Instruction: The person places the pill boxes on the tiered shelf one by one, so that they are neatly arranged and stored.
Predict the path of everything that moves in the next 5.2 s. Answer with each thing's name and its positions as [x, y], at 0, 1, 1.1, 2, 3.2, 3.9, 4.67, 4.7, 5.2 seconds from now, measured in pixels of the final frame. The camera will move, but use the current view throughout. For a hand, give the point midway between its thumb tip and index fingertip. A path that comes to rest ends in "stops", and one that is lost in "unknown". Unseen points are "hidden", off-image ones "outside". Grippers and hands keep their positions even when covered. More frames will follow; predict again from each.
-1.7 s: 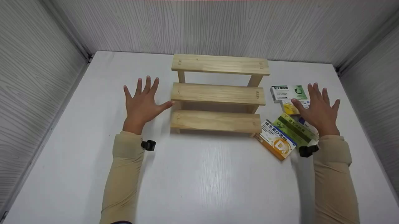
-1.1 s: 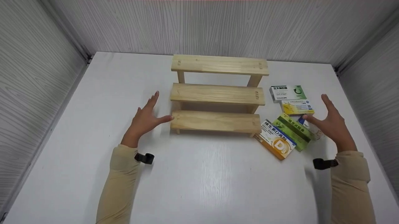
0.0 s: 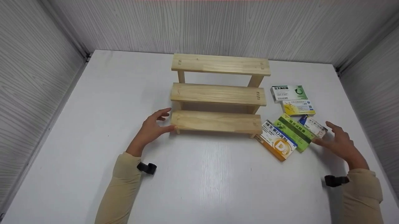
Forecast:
white and blue vitamin E box: [314, 127] [315, 126] [316, 126] [318, 100] [254, 63] [215, 60] [202, 60] stops
right hand: [316, 127] [319, 127] [322, 126] [325, 102] [263, 66] [224, 60] [211, 59] [211, 59] [214, 58]

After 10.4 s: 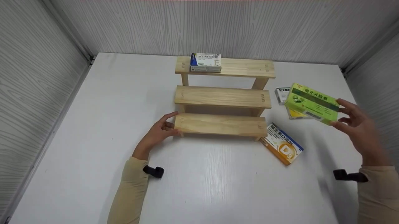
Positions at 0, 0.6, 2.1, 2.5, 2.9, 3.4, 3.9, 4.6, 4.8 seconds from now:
large green medicine box: [313, 104] [296, 83] [254, 64] [252, 64] stops
right hand: [329, 108] [312, 86] [271, 61] [267, 61] [266, 60] [270, 59] [291, 68] [299, 108] [298, 123]

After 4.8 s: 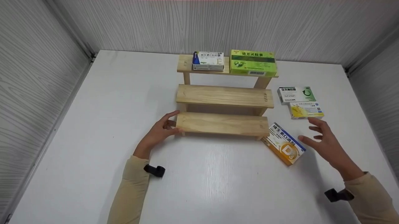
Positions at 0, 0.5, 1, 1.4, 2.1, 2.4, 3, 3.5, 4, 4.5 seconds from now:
orange and white vitamin D3 box: [284, 144] [284, 144] [284, 144] [283, 143] [302, 135] [305, 129] [284, 115] [253, 103] [231, 97] [217, 94]
right hand: [301, 124] [292, 150] [287, 154] [287, 149] [313, 140] [318, 135] [296, 119] [266, 105] [243, 98] [229, 93]

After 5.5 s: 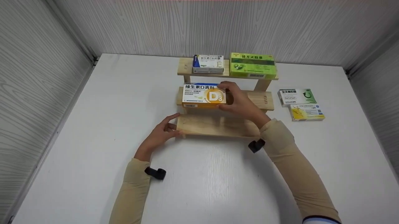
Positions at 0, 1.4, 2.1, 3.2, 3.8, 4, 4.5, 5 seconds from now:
yellow and white medicine box: [307, 112] [307, 112] [307, 112] [305, 115] [305, 117] [309, 115] [312, 106] [288, 102]
right hand: [215, 93] [305, 88] [319, 99] [307, 113] [307, 117] [312, 114] [315, 107] [292, 103]

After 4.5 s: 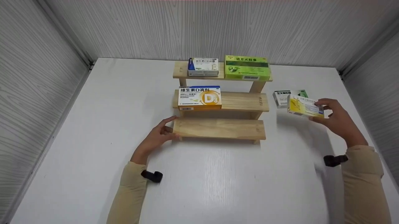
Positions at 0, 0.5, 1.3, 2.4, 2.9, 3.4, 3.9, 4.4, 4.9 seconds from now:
yellow and white medicine box: [306, 106] [283, 103] [248, 103] stops
right hand: [309, 107] [287, 104] [253, 103] [273, 89] [286, 93] [293, 98] [292, 103] [293, 105] [291, 107]

